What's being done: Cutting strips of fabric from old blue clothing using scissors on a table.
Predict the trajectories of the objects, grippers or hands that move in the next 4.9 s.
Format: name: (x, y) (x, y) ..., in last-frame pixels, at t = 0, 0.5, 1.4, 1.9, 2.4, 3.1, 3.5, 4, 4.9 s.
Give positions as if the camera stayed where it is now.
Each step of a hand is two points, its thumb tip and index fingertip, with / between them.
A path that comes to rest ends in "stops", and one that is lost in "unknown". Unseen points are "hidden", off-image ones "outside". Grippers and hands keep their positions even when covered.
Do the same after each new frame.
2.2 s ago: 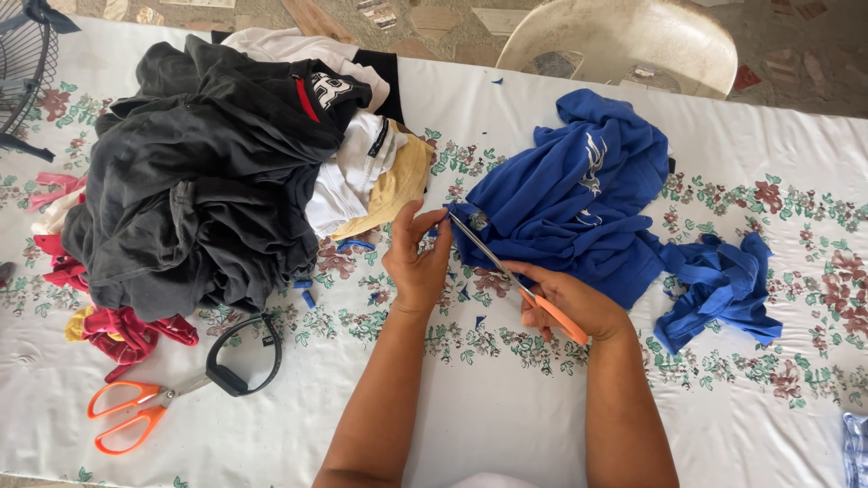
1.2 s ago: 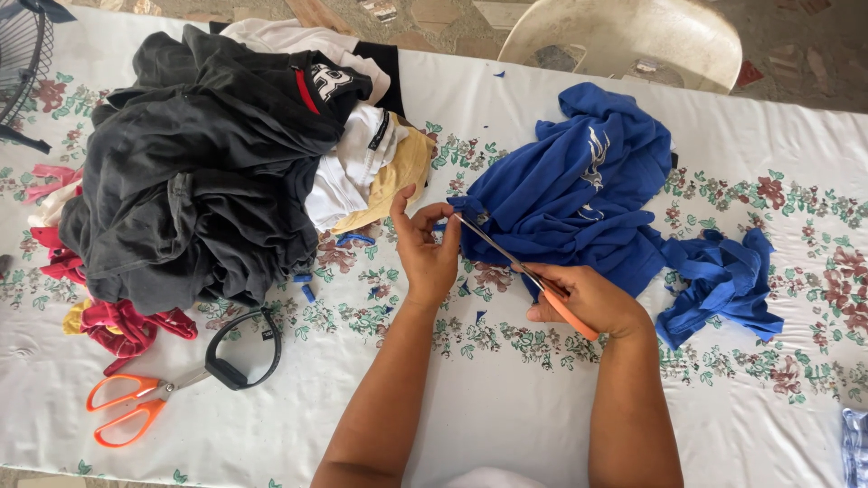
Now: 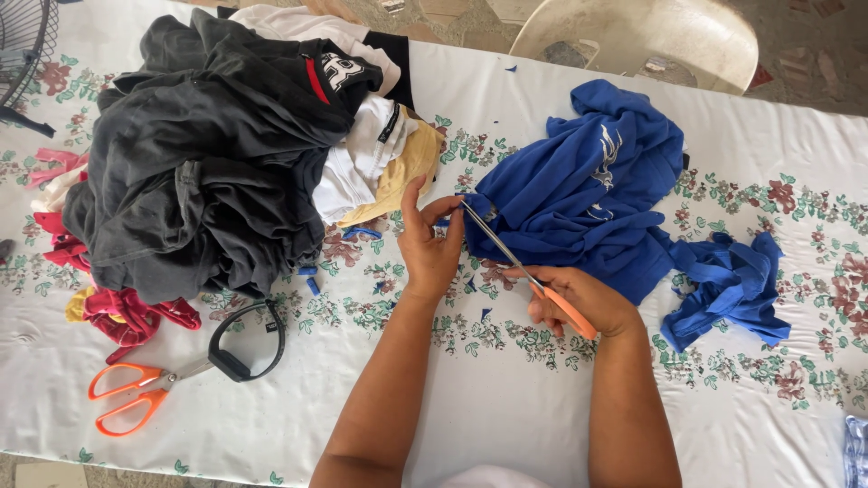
orange-handled scissors: (533, 281) (534, 281) (594, 223) (572, 229) (541, 269) (541, 279) (538, 282) (538, 284) (534, 289)
left hand: (457, 210)/(422, 177) (454, 210)/(407, 175) (515, 235)/(514, 242) (510, 240)/(513, 230) (474, 215)/(468, 203) (463, 213)/(445, 189) (465, 216)/(444, 191) (475, 223)/(461, 195) (485, 224)/(460, 199)
right hand: (529, 311)/(506, 275) (536, 309)/(507, 274) (544, 242)/(560, 213) (530, 251)/(543, 218) (534, 303)/(514, 253) (539, 315)/(519, 280) (529, 315)/(512, 284) (522, 310)/(505, 287) (514, 306)/(501, 298)

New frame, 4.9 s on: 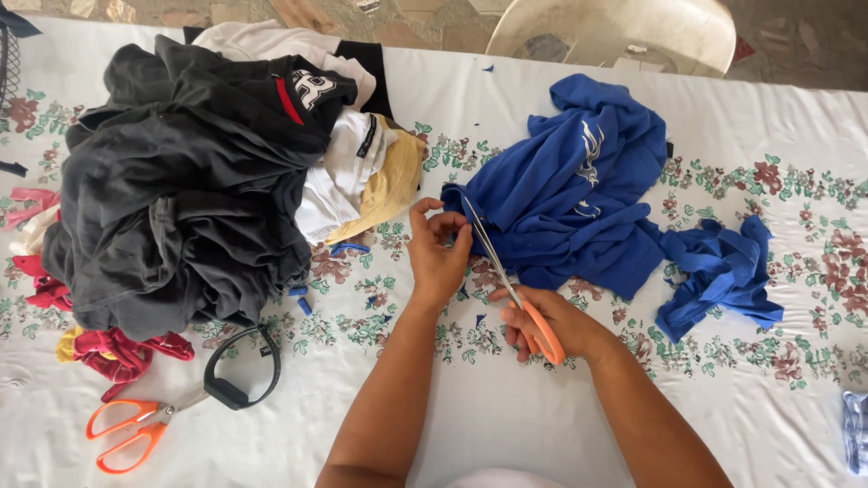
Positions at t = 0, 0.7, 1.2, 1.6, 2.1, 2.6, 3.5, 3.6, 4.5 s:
orange-handled scissors: (514, 296) (520, 300) (546, 316) (555, 308) (576, 318) stops
bunch of blue fabric strips: (719, 272) (719, 272) (719, 272) (719, 272) (719, 272) (719, 272) (719, 272) (719, 272) (723, 248)
left hand: (467, 228)/(440, 204) (477, 237)/(458, 218) (455, 228)/(436, 198) (464, 247)/(474, 223) (543, 253)/(542, 244) (475, 234)/(479, 249) (525, 295)/(530, 266) (522, 281)/(528, 263) (518, 252)/(488, 218)
right hand: (501, 309)/(489, 300) (504, 306)/(498, 306) (553, 350)/(546, 312) (583, 309)/(576, 281) (507, 278)/(513, 264) (609, 206)/(602, 230) (624, 261)/(622, 240) (630, 253)/(624, 230) (745, 244)/(780, 222)

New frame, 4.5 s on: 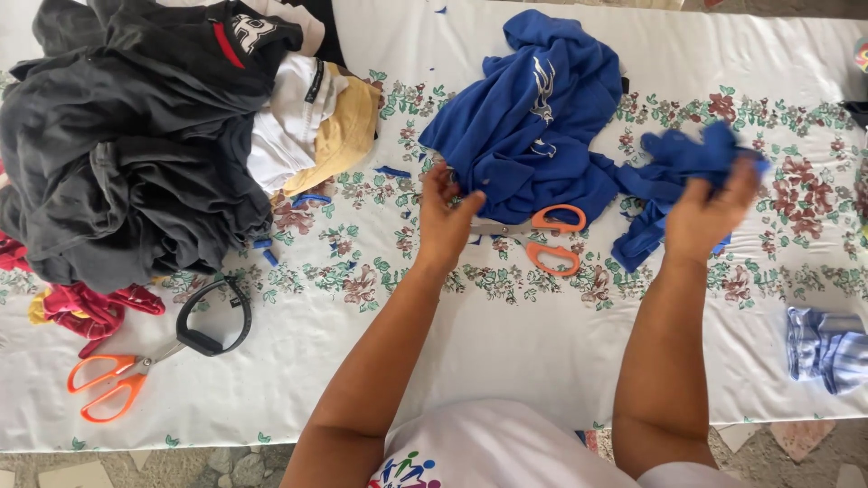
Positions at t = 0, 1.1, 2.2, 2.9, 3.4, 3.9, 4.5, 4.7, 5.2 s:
orange-handled scissors: (522, 236) (522, 276) (540, 214) (526, 131) (595, 10) (602, 56) (563, 106) (577, 60) (588, 105)
blue shirt with white print: (526, 125) (510, 130) (506, 132) (496, 133) (501, 107) (509, 124) (508, 107) (492, 89) (506, 118)
bunch of blue fabric strips: (682, 179) (681, 203) stops
left hand: (480, 197)/(449, 163) (450, 193)/(439, 206) (436, 211)/(442, 194) (444, 234)/(437, 250) (412, 171)/(440, 173) (442, 167)/(449, 171) (420, 159)/(415, 140) (428, 147)/(394, 115) (471, 200)/(472, 208)
right hand: (707, 176)/(741, 151) (563, 285)/(541, 232) (533, 242)/(551, 204) (534, 152)/(552, 131) (606, 35)/(627, 2) (621, 67)/(635, 40) (577, 121)/(586, 99) (585, 82)/(590, 62) (600, 123)/(603, 95)

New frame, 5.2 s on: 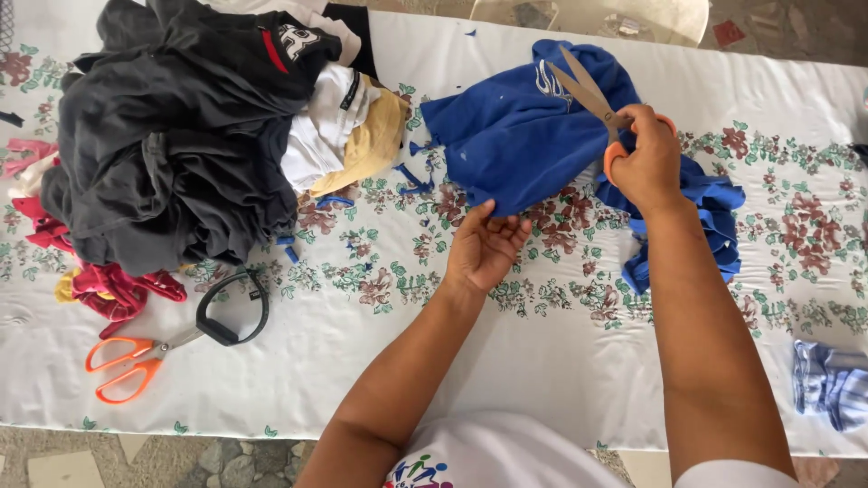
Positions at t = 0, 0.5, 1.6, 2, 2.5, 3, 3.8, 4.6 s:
orange-handled scissors: (612, 122) (634, 148) (537, 231) (521, 235) (515, 226) stops
blue shirt with white print: (529, 131) (540, 126) (555, 127) stops
left hand: (491, 206)/(491, 214) (503, 192)/(517, 195) (501, 133)/(501, 129) (497, 159)/(495, 150) (496, 167)/(494, 154) (494, 168)/(490, 155) stops
right hand: (617, 143)/(621, 117) (635, 168)/(644, 138) (530, 241)/(513, 229) (508, 245)/(499, 229) (499, 234)/(490, 216) (500, 235)/(488, 220) stops

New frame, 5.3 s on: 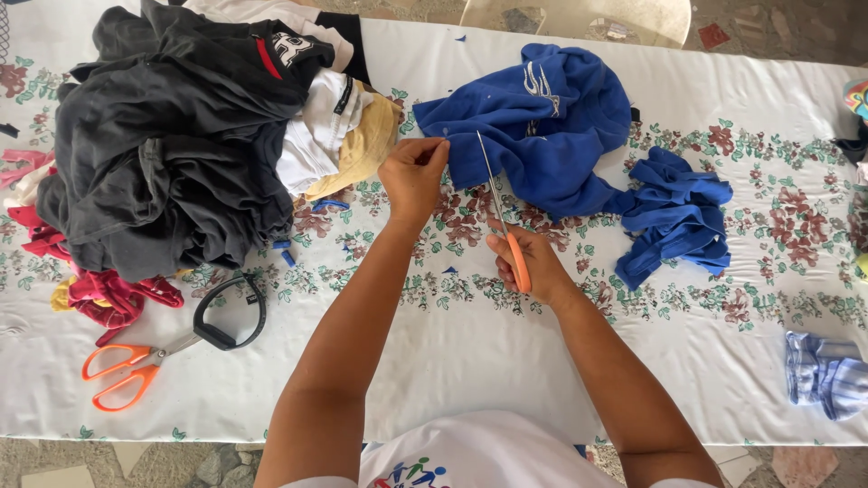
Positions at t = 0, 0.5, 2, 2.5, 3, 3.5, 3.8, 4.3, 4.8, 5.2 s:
orange-handled scissors: (505, 229) (504, 230) (513, 239) (558, 235) (606, 209) (547, 254) (539, 259) (518, 244) (510, 244) (512, 248)
left hand: (445, 144)/(439, 141) (451, 149)/(450, 148) (460, 136)/(464, 130) (472, 148)/(465, 123) (476, 159)/(482, 130) (482, 146)/(495, 150) (464, 135)/(486, 137) (476, 141)/(506, 147) (475, 159)/(507, 160) (493, 195)/(496, 158)
right hand: (489, 238)/(484, 224) (490, 239)/(483, 224) (510, 252)/(491, 240) (556, 248)/(526, 239) (593, 215)/(582, 211) (546, 276)/(517, 252) (541, 275)/(510, 263) (507, 259)/(492, 239) (498, 260)/(490, 241) (498, 263)/(492, 246)

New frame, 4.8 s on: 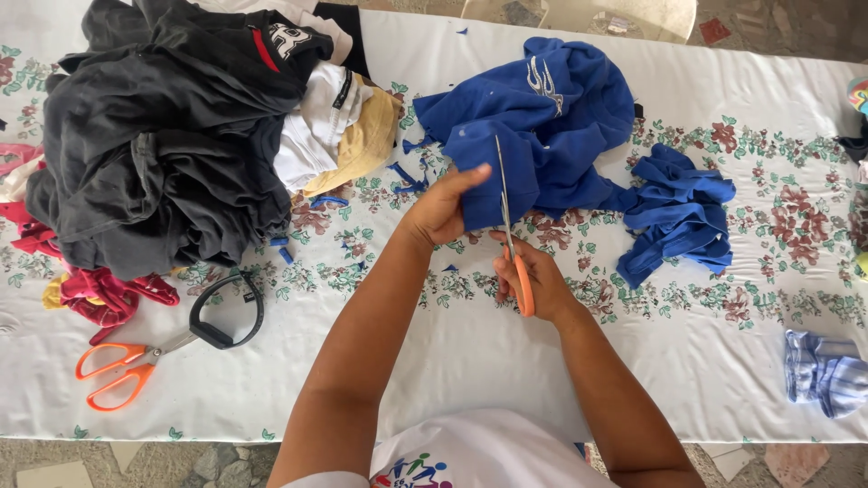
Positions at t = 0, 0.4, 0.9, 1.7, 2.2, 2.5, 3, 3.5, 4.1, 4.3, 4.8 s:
left hand: (475, 157)/(506, 158) (492, 193)/(496, 156) (473, 194)/(492, 159) (473, 212)/(496, 183) (491, 199)/(490, 166) (493, 208)/(493, 163) (497, 210)/(494, 157) (493, 194)/(494, 164) (503, 208)/(500, 150) (503, 208)/(499, 156) (496, 185)/(495, 145)

